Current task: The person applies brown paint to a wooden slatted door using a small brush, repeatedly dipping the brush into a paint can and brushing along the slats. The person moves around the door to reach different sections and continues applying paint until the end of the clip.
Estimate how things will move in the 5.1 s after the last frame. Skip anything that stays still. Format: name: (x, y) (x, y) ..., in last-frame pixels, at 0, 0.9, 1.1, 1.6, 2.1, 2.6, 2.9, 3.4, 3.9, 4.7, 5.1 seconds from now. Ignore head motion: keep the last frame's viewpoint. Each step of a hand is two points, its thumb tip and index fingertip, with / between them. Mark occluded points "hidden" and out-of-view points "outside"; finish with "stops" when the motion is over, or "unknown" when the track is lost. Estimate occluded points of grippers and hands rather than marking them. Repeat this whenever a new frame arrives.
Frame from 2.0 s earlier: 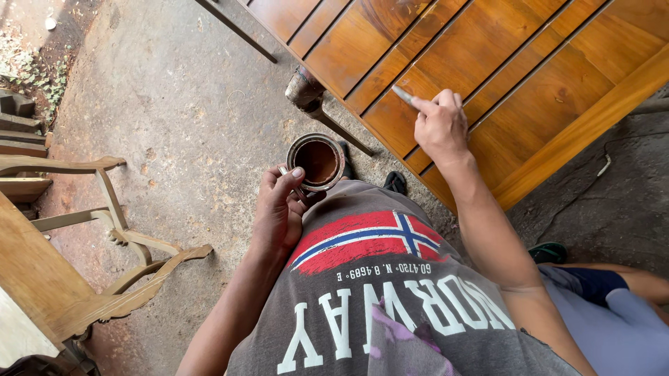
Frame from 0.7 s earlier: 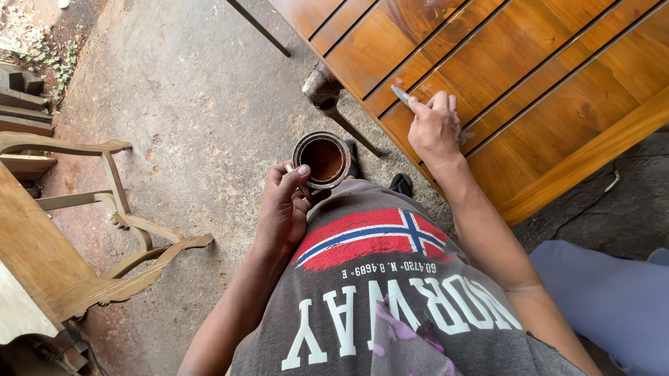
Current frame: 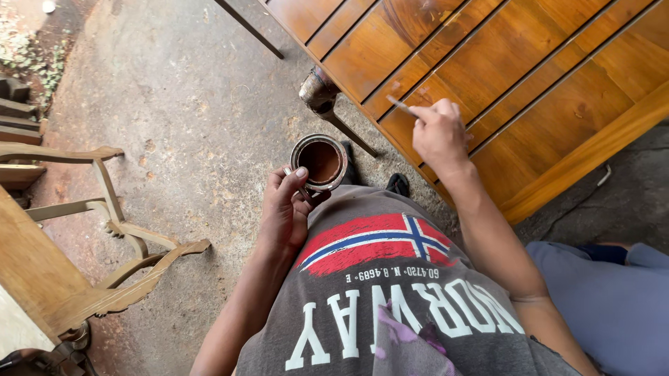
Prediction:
small yellow-labelled paint can: (319, 162) (323, 122) (332, 117) (331, 104) (317, 106) (314, 107) (313, 108) (308, 109) (309, 108) (307, 110) (304, 112)
round metal can lid: (298, 185) (299, 125) (305, 120) (306, 108) (290, 109) (286, 112) (285, 113) (281, 113) (282, 113) (280, 115) (278, 116)
narrow pointed metal knife: (409, 110) (332, 113) (343, 111) (359, 109) (407, 110) (409, 114) (406, 111) (405, 110) (414, 111) (406, 106) (403, 103)
left hand: (301, 171)/(297, 164) (314, 126)/(306, 118) (320, 119)/(313, 113) (319, 104)/(313, 99) (303, 104)/(296, 102) (297, 106)/(292, 105) (296, 107)/(292, 106) (293, 107)/(288, 106) (293, 107)/(289, 105) (291, 108)/(287, 107) (289, 111)/(285, 110)
right hand: (419, 119)/(412, 111) (329, 122)/(330, 110) (347, 124)/(348, 117) (361, 122)/(356, 105) (415, 120)/(411, 108) (414, 126)/(411, 107) (411, 125)/(407, 109) (412, 124)/(407, 109) (419, 123)/(416, 109) (412, 120)/(408, 104) (410, 118)/(404, 104)

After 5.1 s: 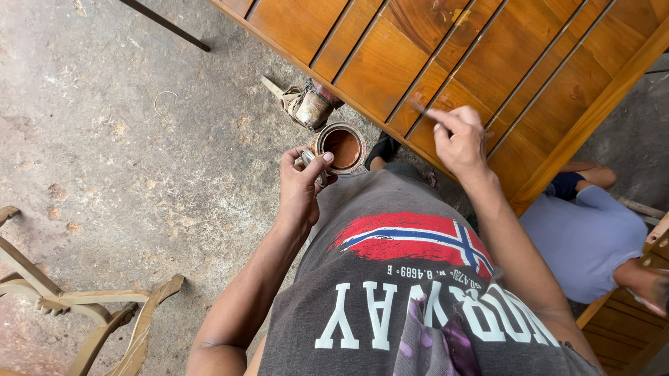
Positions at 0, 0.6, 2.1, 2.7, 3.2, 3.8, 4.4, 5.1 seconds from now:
small yellow-labelled paint can: (339, 148) (340, 148) (344, 144) (390, 154) (468, 250) (480, 348) (518, 352) (444, 299)
round metal can lid: (309, 160) (308, 158) (317, 160) (362, 150) (461, 243) (484, 353) (461, 328) (433, 297)
narrow pointed metal knife: (430, 113) (418, 57) (469, 19) (469, 169) (488, 214) (494, 306) (522, 297) (527, 255)
left hand: (328, 155)/(308, 147) (326, 153)/(307, 146) (330, 153)/(314, 149) (380, 154)/(364, 138) (472, 269)/(463, 227) outside/(486, 337) outside/(564, 366) (438, 313)/(446, 284)
right hand: (439, 127)/(431, 113) (425, 70)/(419, 58) (476, 32)/(468, 18) (468, 178)/(470, 173) (479, 229)/(471, 227) (490, 315)/(483, 312) (494, 327)/(506, 302) (526, 265)/(518, 262)

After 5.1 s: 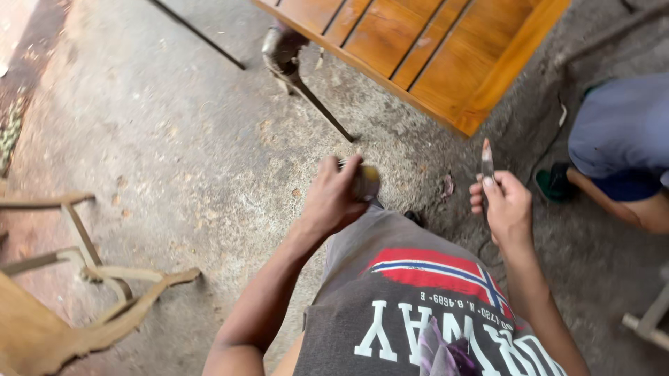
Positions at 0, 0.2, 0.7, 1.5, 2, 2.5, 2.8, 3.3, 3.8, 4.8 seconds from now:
small yellow-labelled paint can: (364, 182) (327, 222) (383, 238) (480, 216) (556, 70) outside outside outside outside outside
round metal can lid: (350, 178) (320, 223) (375, 241) (468, 217) (543, 73) outside outside outside outside outside
narrow pointed metal knife: (487, 168) (489, 189) (499, 181) (590, 186) (653, 71) outside outside outside outside outside
left hand: (362, 204)/(361, 158) (332, 238)/(317, 200) (393, 259)/(362, 216) (479, 241)/(471, 185) (554, 97)/(553, 38) outside outside outside outside outside
right hand: (487, 180)/(479, 180) (491, 198)/(483, 199) (502, 196)/(493, 194) (588, 197)/(576, 193) (657, 79)/(650, 77) outside outside outside outside outside

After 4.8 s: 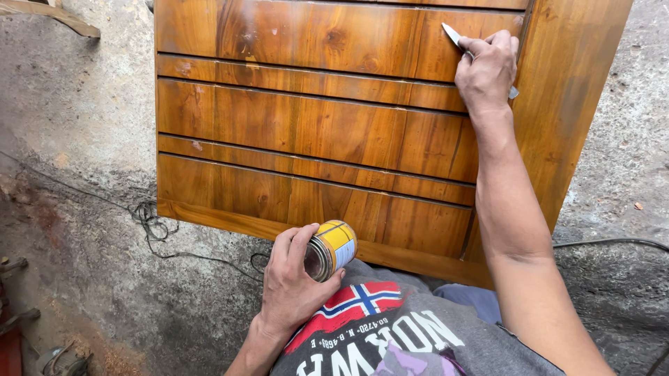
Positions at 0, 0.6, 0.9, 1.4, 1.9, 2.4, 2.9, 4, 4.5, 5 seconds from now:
small yellow-labelled paint can: (330, 249) (332, 230) (357, 235) (543, 264) outside outside outside outside outside outside
round metal can lid: (316, 259) (318, 232) (342, 235) (525, 265) outside outside outside outside outside outside
narrow pointed metal knife: (464, 46) (436, 209) (469, 240) (640, 239) outside outside outside outside outside outside
left hand: (339, 273)/(314, 225) (336, 246)/(323, 199) (358, 255)/(351, 208) (535, 279)/(552, 233) outside outside outside outside outside outside
right hand: (469, 55)/(460, 43) (443, 211)/(440, 201) (472, 248)/(473, 238) (644, 256)/(658, 240) outside outside outside outside outside outside

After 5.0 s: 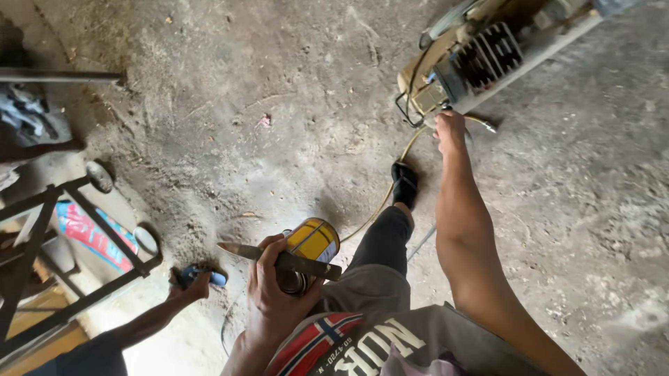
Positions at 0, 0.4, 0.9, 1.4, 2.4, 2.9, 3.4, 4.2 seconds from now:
small yellow-labelled paint can: (308, 252) (297, 256) (283, 267) (227, 319) outside outside outside outside
round metal can lid: (292, 277) (282, 282) (269, 290) (221, 340) outside outside outside outside
narrow pointed metal knife: (282, 260) (272, 264) (259, 273) (208, 325) outside outside outside outside
left hand: (320, 277)/(281, 239) (312, 285)/(269, 246) (297, 289)/(254, 256) (250, 336)/(195, 312) outside outside outside outside
right hand: (434, 111)/(433, 108) (440, 134)/(444, 137) (444, 105)/(445, 109) (385, 202)/(382, 201) outside outside outside outside

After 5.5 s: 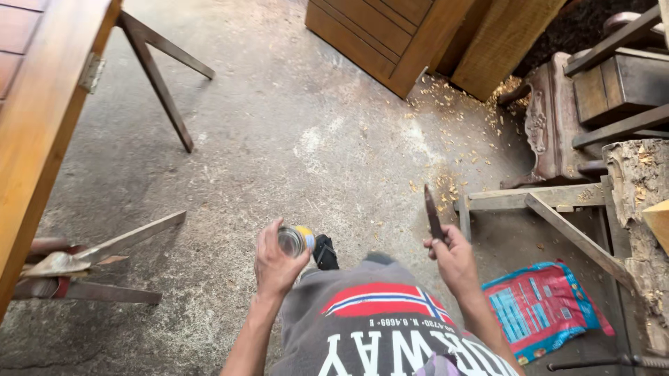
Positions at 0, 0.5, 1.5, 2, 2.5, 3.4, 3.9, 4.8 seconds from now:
small yellow-labelled paint can: (296, 241) (323, 90) outside outside outside outside outside outside
round metal can lid: (289, 242) (316, 91) outside outside outside outside outside outside
narrow pointed metal knife: (434, 219) (421, 102) outside outside outside outside outside outside
left hand: (308, 250)/(280, 218) (333, 103)/(311, 69) outside outside outside outside outside outside
right hand: (436, 240)/(432, 234) (420, 114)/(418, 113) outside outside outside outside outside outside

